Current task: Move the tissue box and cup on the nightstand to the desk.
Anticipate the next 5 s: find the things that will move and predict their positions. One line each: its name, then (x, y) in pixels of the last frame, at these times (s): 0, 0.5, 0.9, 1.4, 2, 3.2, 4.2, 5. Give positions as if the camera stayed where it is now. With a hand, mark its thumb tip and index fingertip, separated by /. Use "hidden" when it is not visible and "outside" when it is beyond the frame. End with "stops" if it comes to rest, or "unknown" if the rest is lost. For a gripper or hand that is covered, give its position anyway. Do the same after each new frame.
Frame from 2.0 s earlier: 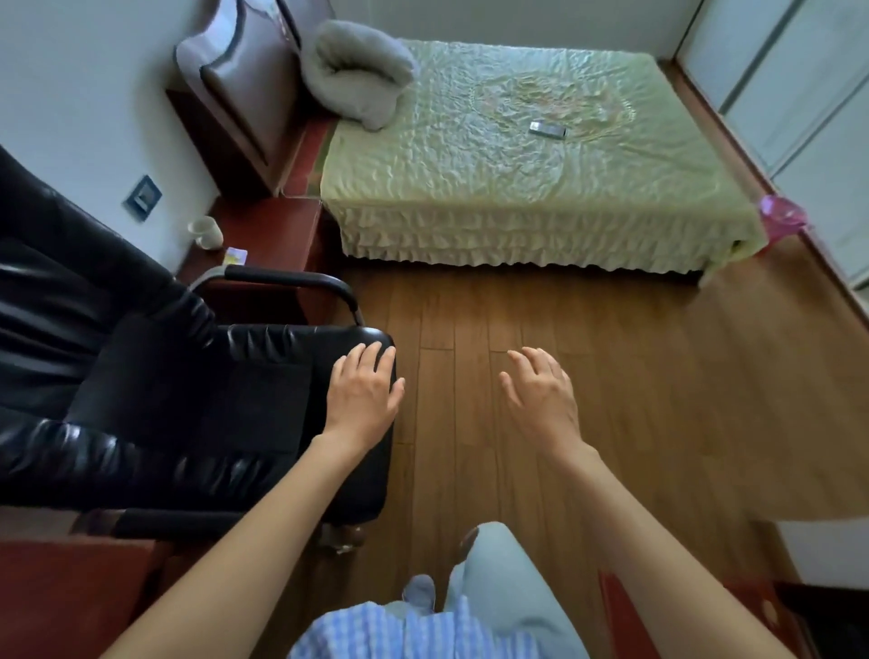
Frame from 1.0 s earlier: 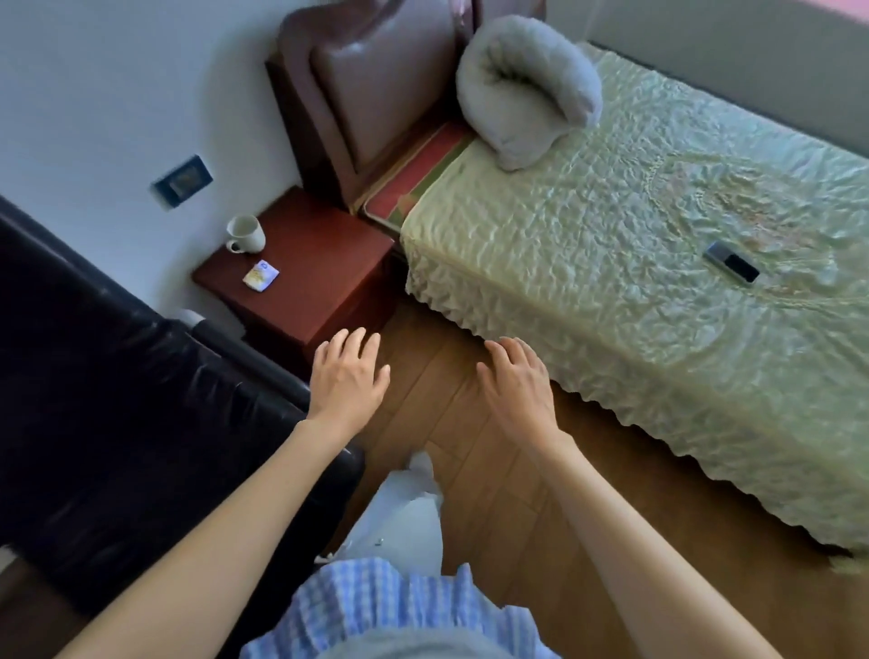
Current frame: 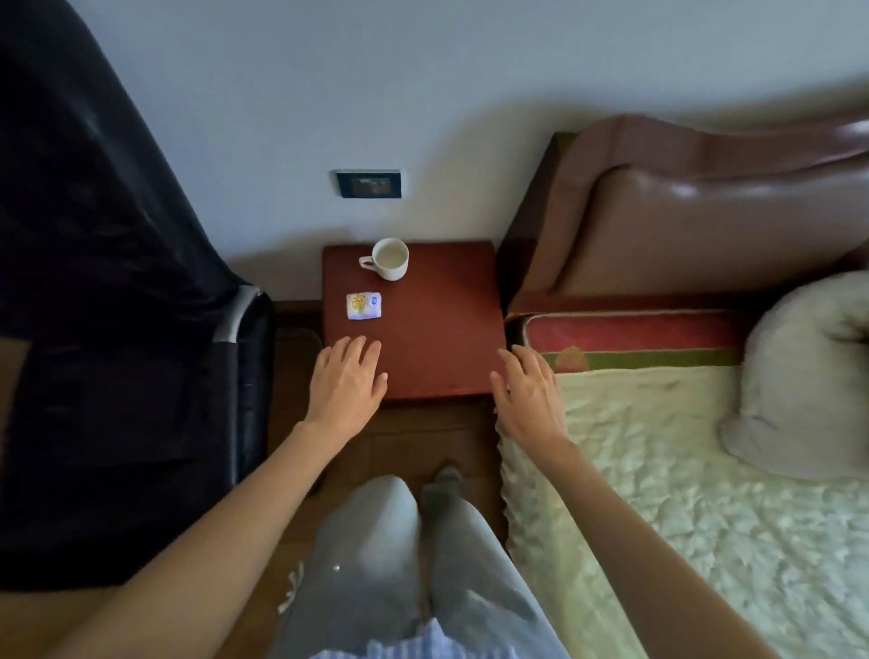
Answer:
small purple tissue pack: (364, 306) (364, 306) (367, 304) (356, 317) (351, 323) (352, 305) outside outside
white ceramic cup: (390, 260) (390, 260) (390, 260) (390, 260) (397, 263) (409, 270) (174, 630) outside
left hand: (381, 376)/(371, 346) (370, 314)/(358, 295) (365, 319)/(357, 293) (360, 331)/(349, 310) (351, 335)/(341, 315) (350, 307)/(342, 290) outside outside
right hand: (497, 373)/(506, 353) (442, 310)/(448, 303) (414, 297)/(417, 290) (364, 285)/(364, 271) (374, 289)/(372, 283) (417, 264)/(422, 268) (169, 622)/(173, 599) outside

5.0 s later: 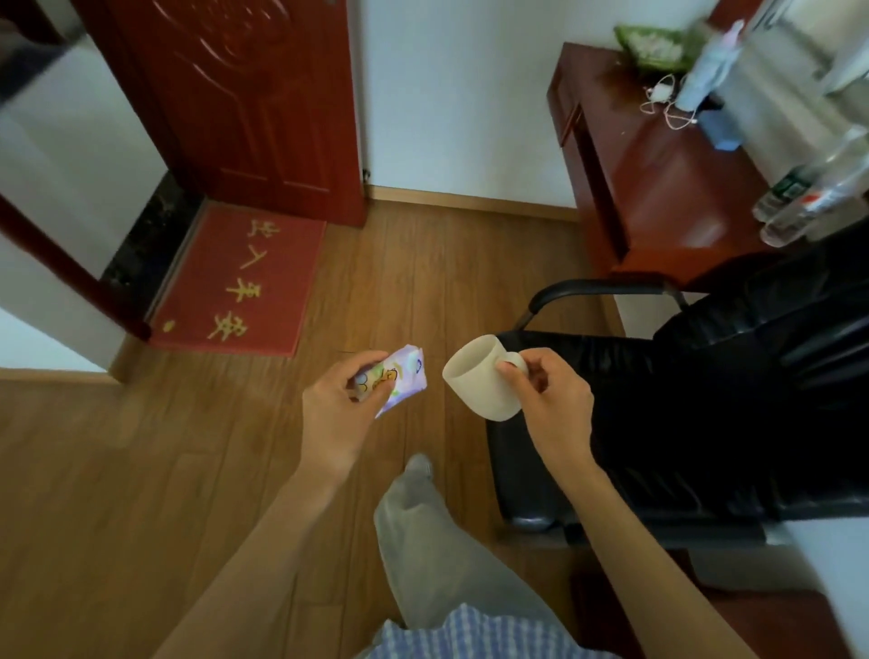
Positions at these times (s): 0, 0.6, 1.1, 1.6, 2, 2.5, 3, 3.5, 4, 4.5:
small purple tissue pack: (390, 379) (437, 166) (471, 88) (551, 80) (626, 80) (685, 112) (693, 127) (695, 135) stops
white ceramic cup: (485, 378) (522, 178) (538, 109) (590, 110) (661, 102) (711, 115) (725, 125) (734, 130) (731, 136) (727, 154)
left hand: (388, 378)/(388, 355) (439, 169)/(443, 152) (473, 86)/(478, 76) (551, 77)/(558, 70) (625, 74)/(633, 70) (685, 106)/(691, 104) (692, 124)/(697, 122) (694, 132)/(696, 129) (688, 133)/(685, 131) (653, 164)/(675, 158)
right hand: (504, 365)/(512, 365) (536, 172)/(542, 175) (551, 103)/(554, 102) (604, 103)/(604, 100) (673, 93)/(674, 94) (723, 107)/(723, 104) (739, 120)/(736, 118) (747, 126)/(745, 125) (744, 130)/(741, 130) (743, 146)/(736, 150)

